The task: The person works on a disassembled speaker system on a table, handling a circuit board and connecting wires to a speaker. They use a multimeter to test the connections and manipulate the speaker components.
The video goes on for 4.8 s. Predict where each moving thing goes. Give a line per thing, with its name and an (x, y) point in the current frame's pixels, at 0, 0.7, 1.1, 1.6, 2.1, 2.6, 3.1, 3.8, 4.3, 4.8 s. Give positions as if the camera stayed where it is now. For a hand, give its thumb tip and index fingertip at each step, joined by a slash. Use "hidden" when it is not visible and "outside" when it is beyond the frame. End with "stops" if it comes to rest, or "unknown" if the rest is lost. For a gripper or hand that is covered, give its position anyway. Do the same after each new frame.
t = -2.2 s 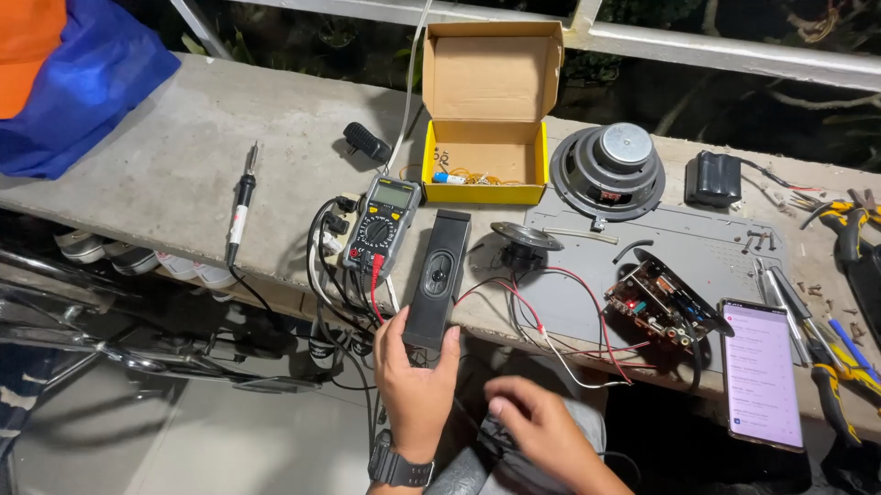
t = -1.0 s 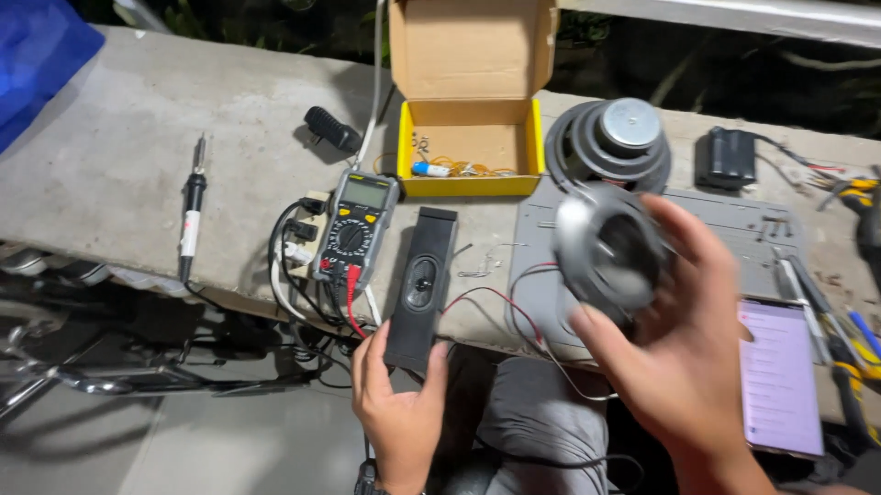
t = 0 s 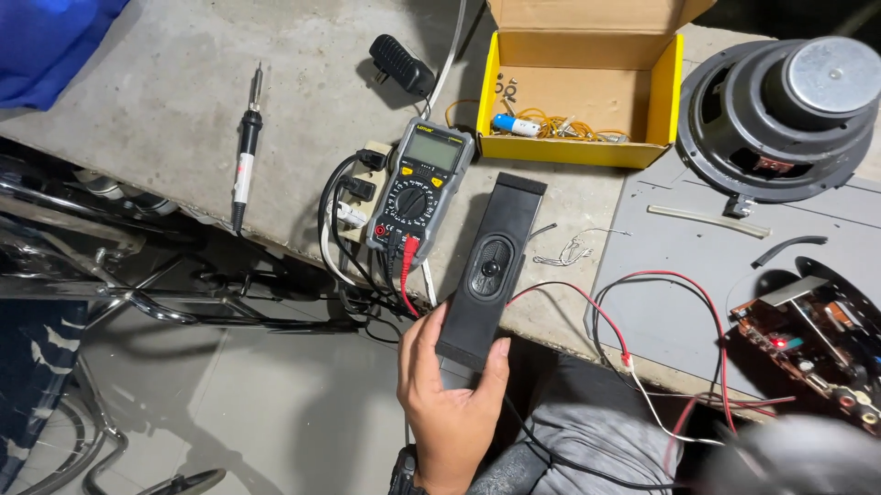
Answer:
small round black tweeter: hidden (616, 289) (629, 242) (605, 230) (592, 225) stops
left hand: (499, 340)/(445, 306) (498, 342)/(445, 308) (500, 342)/(445, 307) (501, 345)/(440, 307) (504, 350)/(439, 306) (507, 354)/(437, 311) (508, 368)/(434, 329) (663, 494)/(677, 469) unknown

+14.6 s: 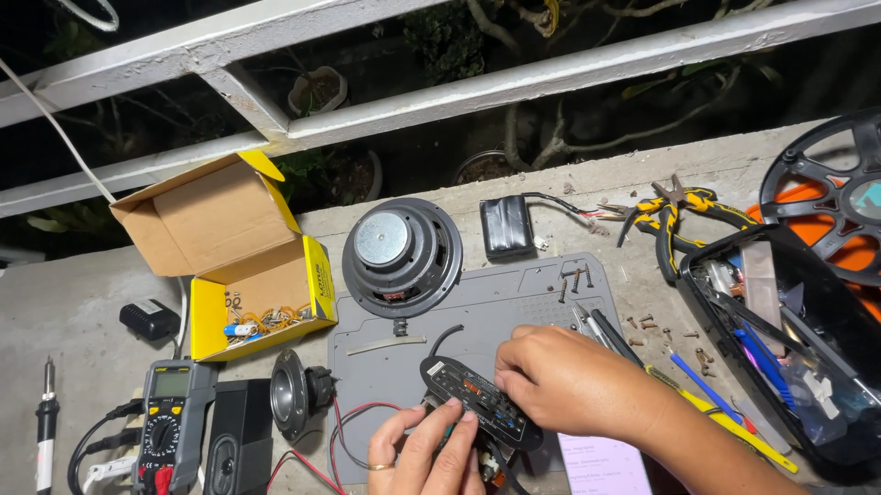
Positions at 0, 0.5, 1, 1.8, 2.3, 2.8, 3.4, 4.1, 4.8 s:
left hand: (462, 436)/(470, 416) (471, 449)/(472, 418) (471, 453)/(470, 416) (474, 455)/(470, 417) (474, 457)/(470, 417) (473, 456)/(470, 417) (475, 460)/(470, 418) (476, 463)/(470, 418) outside/(457, 451)
right hand: (499, 376)/(515, 391) (525, 380)/(531, 392) (508, 394)/(519, 402) (506, 391)/(523, 406) (503, 389)/(522, 405) (503, 386)/(529, 403) (507, 385)/(524, 400) (505, 386)/(522, 401) (524, 397)/(520, 394)

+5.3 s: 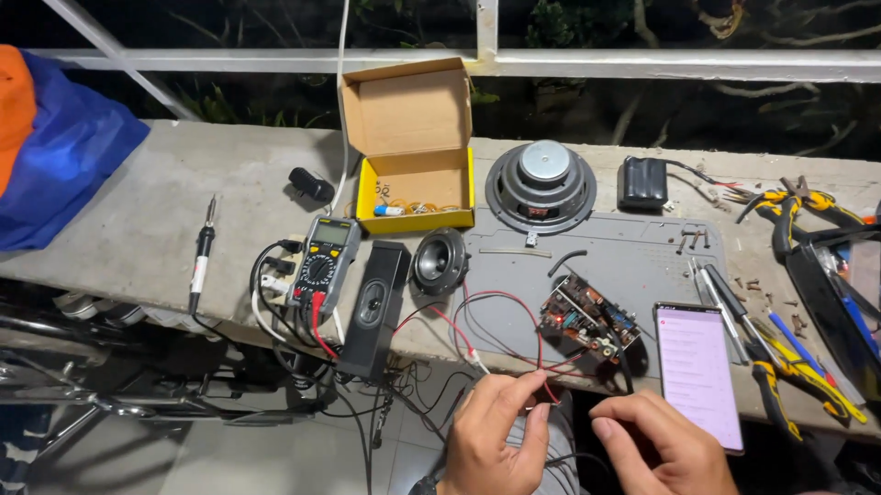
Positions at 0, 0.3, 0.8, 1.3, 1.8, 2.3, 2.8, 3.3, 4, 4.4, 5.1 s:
black rectangular speaker: (374, 309) (374, 309) (374, 309) (374, 309) (374, 309) (374, 309) (374, 309) (374, 309) (372, 307) (366, 319) (380, 337)
left hand: (541, 403)/(542, 374) (495, 430)/(496, 407) (426, 439)/(418, 450) (492, 463)/(516, 431) (451, 435)/outside (434, 444)/(486, 457) (445, 378)/(482, 425) (379, 360)/(376, 335) (378, 347)/(336, 331) (374, 360)/(322, 348) (389, 387)/(342, 357)
right hand: (599, 424)/(593, 418) (551, 451)/(545, 453) (514, 487)/(508, 491) outside/(495, 441) outside/(452, 466) (475, 477)/(473, 420) outside/(455, 406) (486, 469)/(479, 464) (453, 462)/(445, 439) (442, 464)/(437, 446) (392, 315)/(392, 250)

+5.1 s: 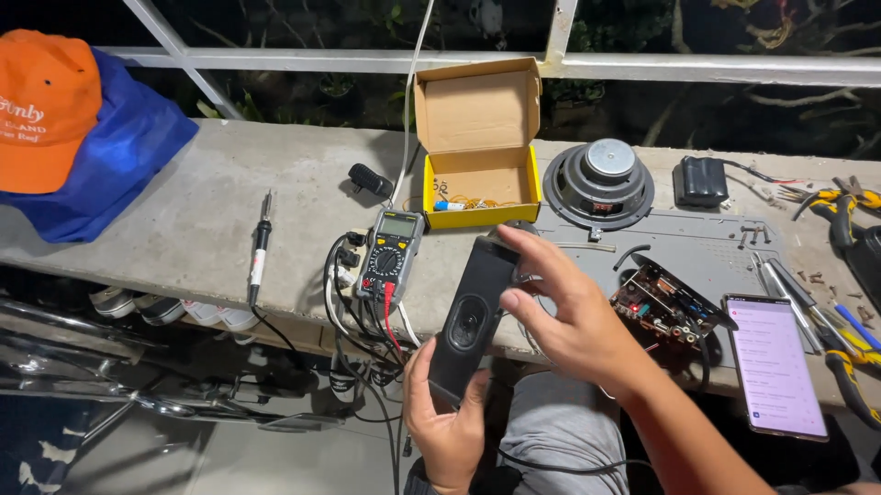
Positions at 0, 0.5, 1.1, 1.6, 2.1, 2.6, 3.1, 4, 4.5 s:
black rectangular speaker: (469, 323) (464, 344) (431, 357) (437, 360) (460, 348) (487, 370) (493, 374) (475, 395) (472, 391)
left hand: (481, 373)/(432, 343) (498, 383)/(461, 339) (484, 405)/(475, 355) (485, 408)/(478, 356) (502, 402)/(489, 356) (503, 400)/(473, 347) (503, 399)/(473, 350) (471, 383)/(452, 343) (471, 379)/(451, 341)
right hand: (506, 294)/(500, 233) (462, 332)/(451, 285) (478, 370)/(459, 309) (460, 405)/(458, 336) (485, 390)/(481, 324) (493, 405)/(483, 352) (489, 418)/(481, 341) (482, 423)/(459, 346) (482, 417)/(458, 342)

